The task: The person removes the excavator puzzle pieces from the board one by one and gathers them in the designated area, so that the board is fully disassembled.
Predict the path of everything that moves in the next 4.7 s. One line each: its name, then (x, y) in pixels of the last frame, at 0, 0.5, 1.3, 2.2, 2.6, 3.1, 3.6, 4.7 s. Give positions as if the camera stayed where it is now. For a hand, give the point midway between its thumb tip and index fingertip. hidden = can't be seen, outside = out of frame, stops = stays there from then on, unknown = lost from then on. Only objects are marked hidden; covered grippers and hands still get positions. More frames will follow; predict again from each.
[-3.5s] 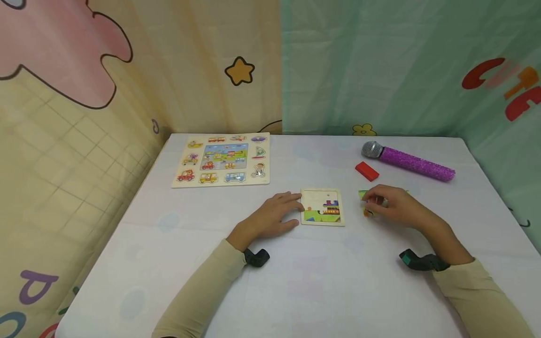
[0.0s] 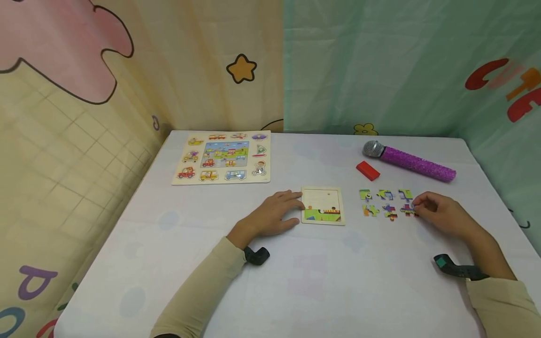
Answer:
green and blue corner jigsaw piece: (310, 214) (310, 214) (308, 212) (310, 213) (310, 213) (342, 199) (371, 227) (374, 230)
right hand: (415, 208) (415, 209) (309, 211) (310, 212) (310, 209) (346, 196) (375, 226) (358, 219)

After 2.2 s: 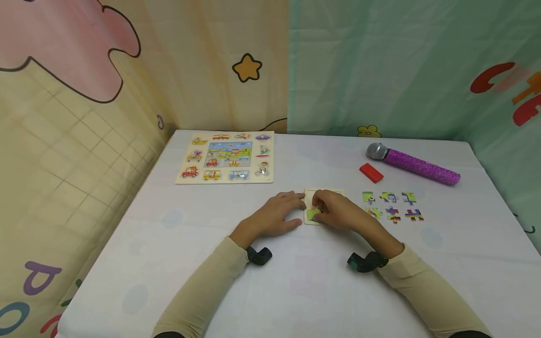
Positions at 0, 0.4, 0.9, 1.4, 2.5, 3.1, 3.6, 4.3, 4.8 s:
green and blue corner jigsaw piece: (313, 214) (312, 215) (345, 200) (374, 229) (377, 233) stops
right hand: (312, 214) (313, 210) (349, 198) (378, 228) (361, 221) (323, 219) (324, 218) (321, 214) (323, 213)

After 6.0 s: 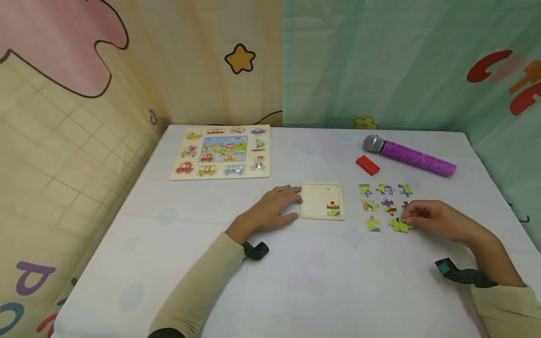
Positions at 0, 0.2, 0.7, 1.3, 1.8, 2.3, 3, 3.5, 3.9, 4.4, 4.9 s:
green and orange corner jigsaw piece: (333, 209) (333, 209) (333, 209) (333, 209) (333, 209) (333, 210) (332, 214) (342, 203) (390, 200) (417, 221) (420, 223)
right hand: (406, 222) (402, 222) (400, 223) (399, 224) (360, 209) (336, 211) (338, 213) (349, 203) (397, 199) (423, 218) (422, 221)

